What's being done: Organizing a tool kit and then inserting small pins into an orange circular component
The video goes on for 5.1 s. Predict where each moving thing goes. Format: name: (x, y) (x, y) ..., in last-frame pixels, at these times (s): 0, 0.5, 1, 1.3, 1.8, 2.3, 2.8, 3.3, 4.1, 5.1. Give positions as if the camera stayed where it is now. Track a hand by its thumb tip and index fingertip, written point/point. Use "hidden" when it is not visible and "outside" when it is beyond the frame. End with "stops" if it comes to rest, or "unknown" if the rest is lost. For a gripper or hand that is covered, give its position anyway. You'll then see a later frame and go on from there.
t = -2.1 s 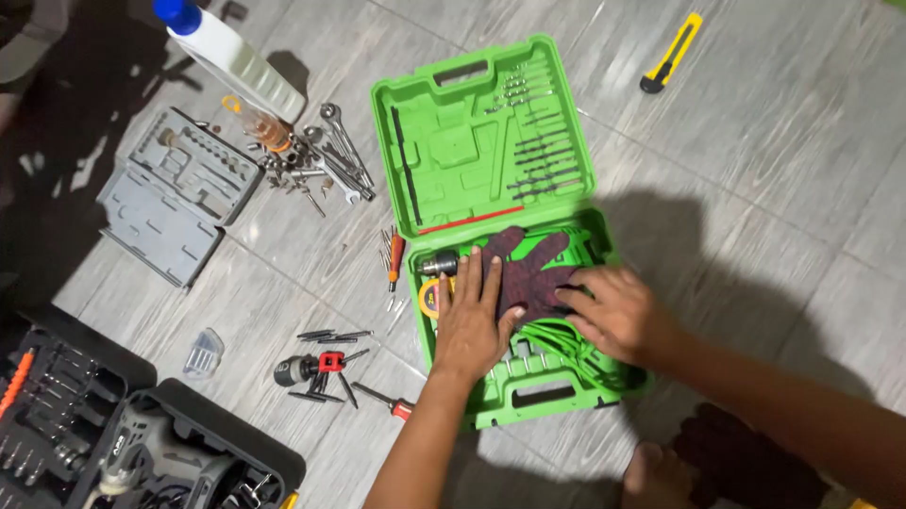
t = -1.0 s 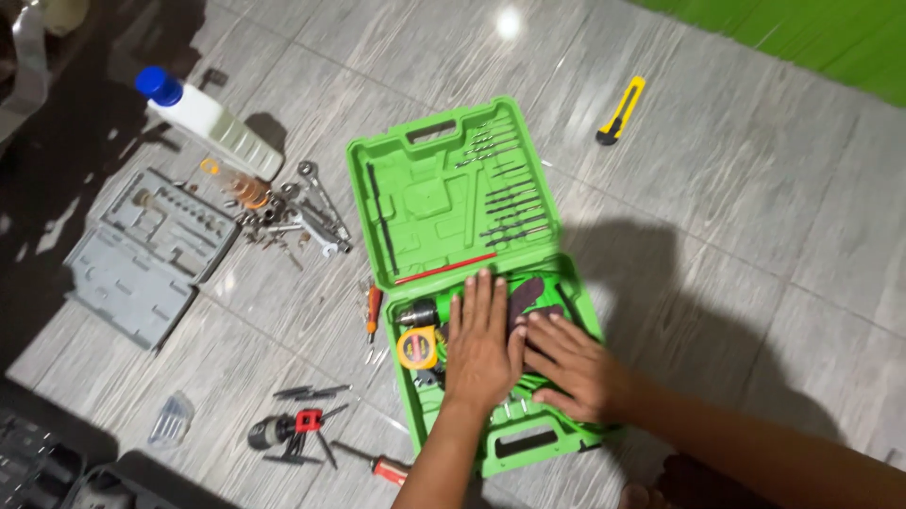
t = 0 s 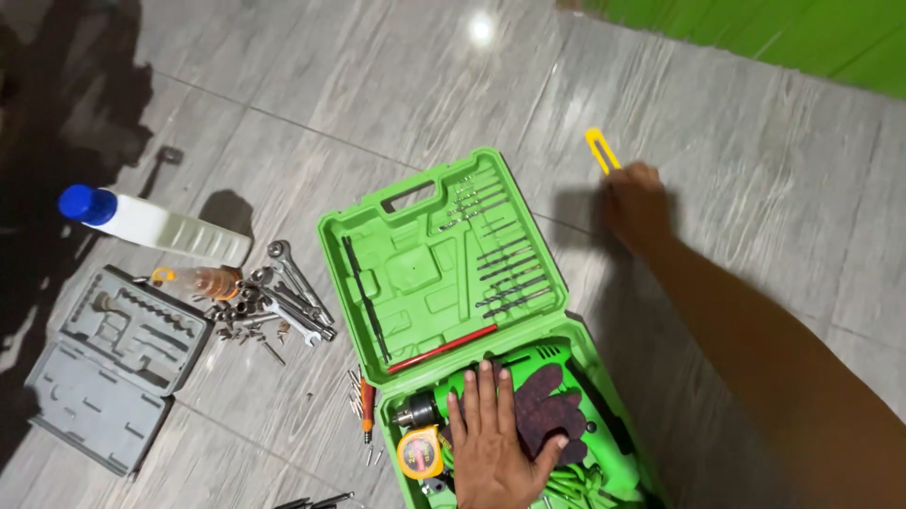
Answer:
yellow utility knife: (609, 163) (531, 280) (490, 397) (545, 496) outside outside (490, 347) (413, 277) (387, 285) (382, 284)
left hand: (566, 436)/(502, 370) (581, 431)/(511, 370) (568, 501)/(523, 433) (414, 475)/(382, 441) outside/(464, 492) (469, 502)/(446, 479) outside/(442, 486) (342, 438)/(317, 426) (362, 437)/(330, 430) (358, 437)/(327, 430)
right hand: (610, 190)/(611, 194) (563, 299)/(548, 262) (519, 403)/(510, 371) (566, 497)/(555, 472) outside outside (499, 355)/(491, 331) (413, 275)/(422, 258) (406, 300)/(411, 292) (408, 335)/(382, 280)

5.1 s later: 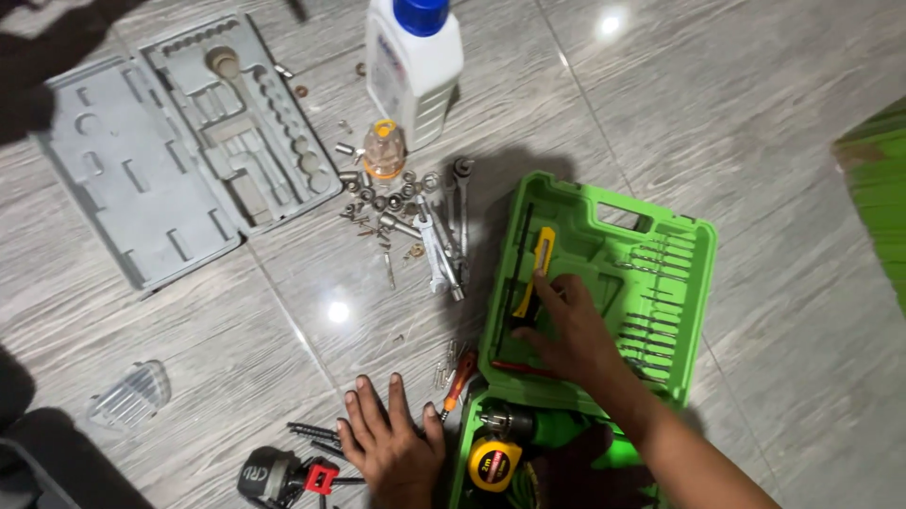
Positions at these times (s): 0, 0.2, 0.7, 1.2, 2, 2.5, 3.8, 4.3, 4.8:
green plastic tool case: (578, 396) (578, 396) (575, 400) outside outside outside (623, 491) (533, 366) (571, 467)
yellow utility knife: (535, 277) (512, 345) stops
left hand: (427, 407)/(393, 378) (427, 405)/(395, 377) (429, 408)/(391, 373) (422, 449)/(411, 409) outside outside (780, 450)/(835, 426) (635, 189)/(642, 165) (606, 346)/(609, 307)
right hand: (516, 334)/(535, 271) (602, 243)/(606, 212) (667, 256)/(705, 215) outside outside outside outside unknown

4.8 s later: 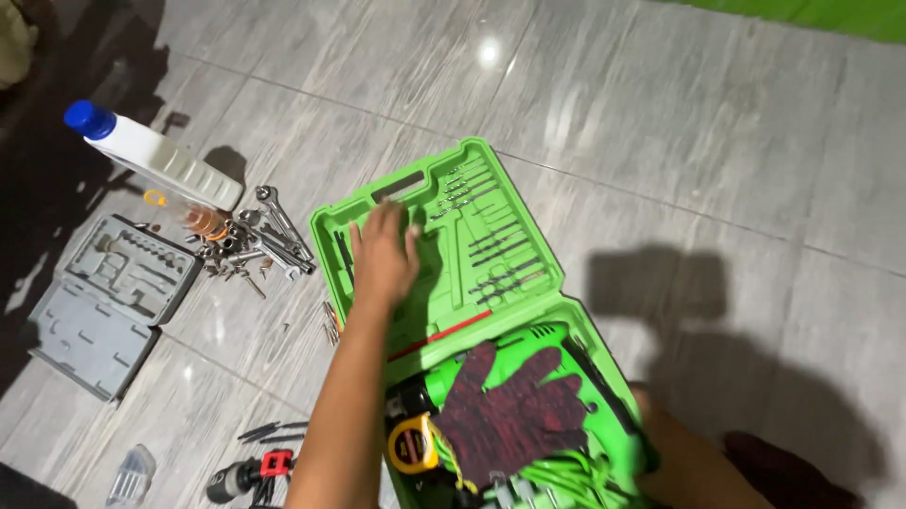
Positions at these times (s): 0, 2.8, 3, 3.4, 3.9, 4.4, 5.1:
left hand: (411, 229)/(403, 204) (470, 367)/(527, 354) (441, 278)/(422, 249) (489, 263)/(483, 233) (481, 226)/(489, 230) (473, 232)/(482, 234) (467, 203)/(477, 200)
right hand: outside/(606, 453) (484, 219)/(481, 224) (489, 203)/(483, 209) (487, 206)/(486, 210) (497, 221)/(512, 189) (505, 221)/(509, 193) (498, 204)/(507, 188)

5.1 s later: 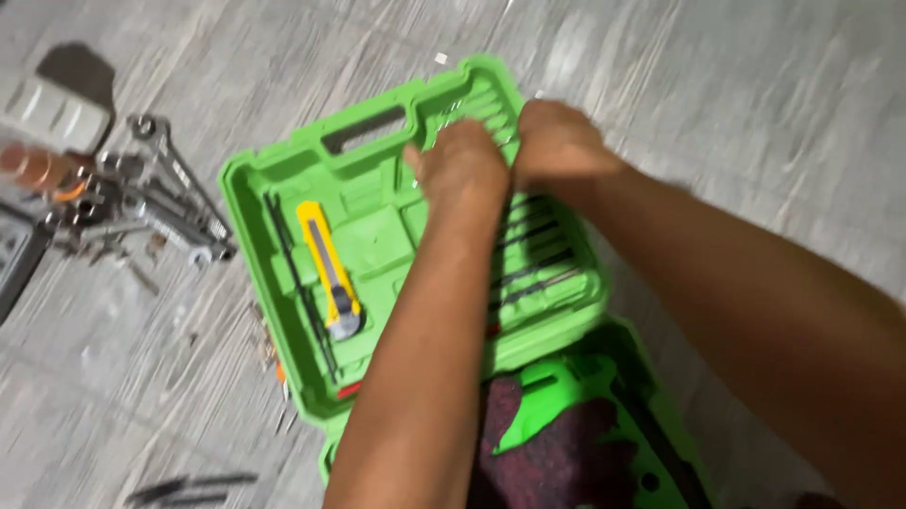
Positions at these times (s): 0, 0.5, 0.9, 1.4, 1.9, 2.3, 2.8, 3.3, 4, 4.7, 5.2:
green plastic tool case: (467, 361) (475, 422) (469, 369) (473, 361) (472, 365) (471, 363) (472, 364) (495, 371) (477, 364) stops
left hand: (473, 163)/(485, 159) (489, 217)/(485, 207) (472, 212)/(467, 209) (443, 217)/(440, 215) (476, 211)/(473, 212) (483, 199)/(484, 194) (498, 172)/(496, 157) (496, 184)/(488, 172) (507, 178)/(492, 164) (465, 222)/(483, 221) (488, 197)/(484, 185)
right hand: (518, 169)/(528, 145) (522, 234)/(546, 189) (606, 237)/(594, 258) (600, 248)/(595, 261) (590, 255)/(589, 261) (595, 253)/(592, 257) (593, 253)/(593, 263) (592, 258)/(599, 262) (589, 265)/(595, 267) (587, 263)/(600, 274) (587, 262)/(598, 274)

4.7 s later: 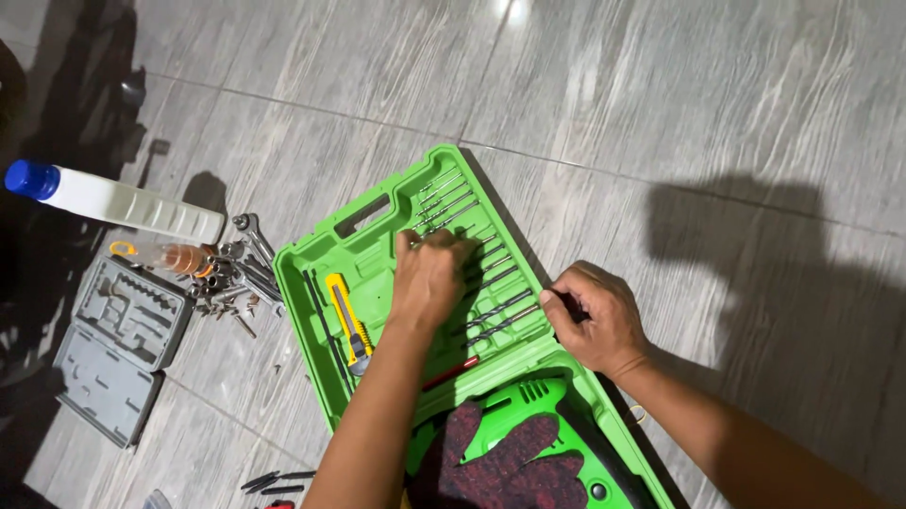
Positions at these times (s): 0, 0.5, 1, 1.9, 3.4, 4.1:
green plastic tool case: (453, 385) (452, 385) (463, 387) (437, 409) stops
yellow-handled hammer: hidden hidden hidden outside outside (562, 448)
left hand: (452, 264)/(471, 259) (473, 240)/(471, 229) (500, 217)/(483, 195) (460, 433)/(531, 452) outside outside
right hand: (543, 293)/(556, 302) (543, 293)/(555, 302) (547, 291)/(571, 312) (830, 405)/(813, 390) outside outside

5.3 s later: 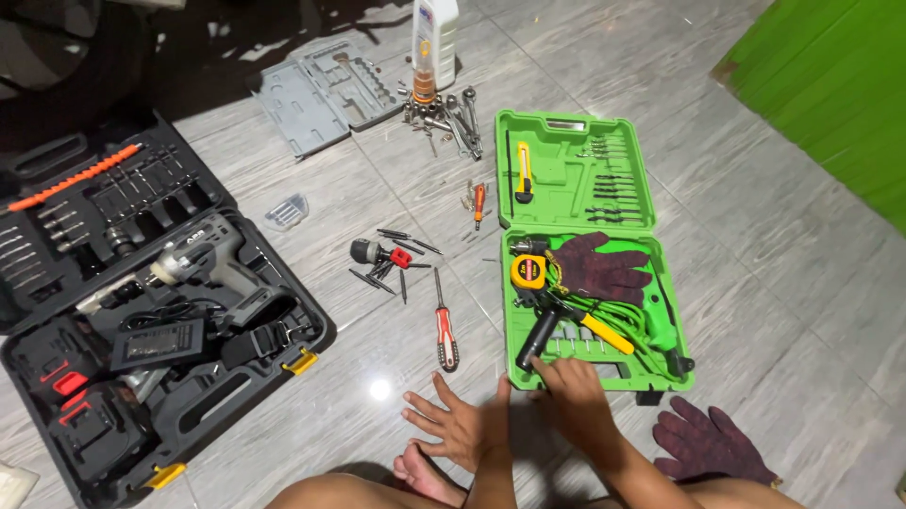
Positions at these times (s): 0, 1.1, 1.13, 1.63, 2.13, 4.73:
green plastic tool case: (580, 235) (622, 161) stops
orange round bit holder with clear cover: (423, 81) (423, 81) (423, 81) (423, 81) (423, 81) (528, 344)
left hand: (506, 377)/(433, 376) (501, 376)/(431, 377) (501, 374)/(431, 377) (495, 376)/(429, 377) (507, 352)/(452, 324) (427, 341)/(415, 306)
right hand: (538, 392)/(533, 365) (637, 304)/(632, 271) (635, 304)/(633, 270) (552, 371)/(562, 342) (492, 346)/(437, 327) (504, 354)/(517, 347)

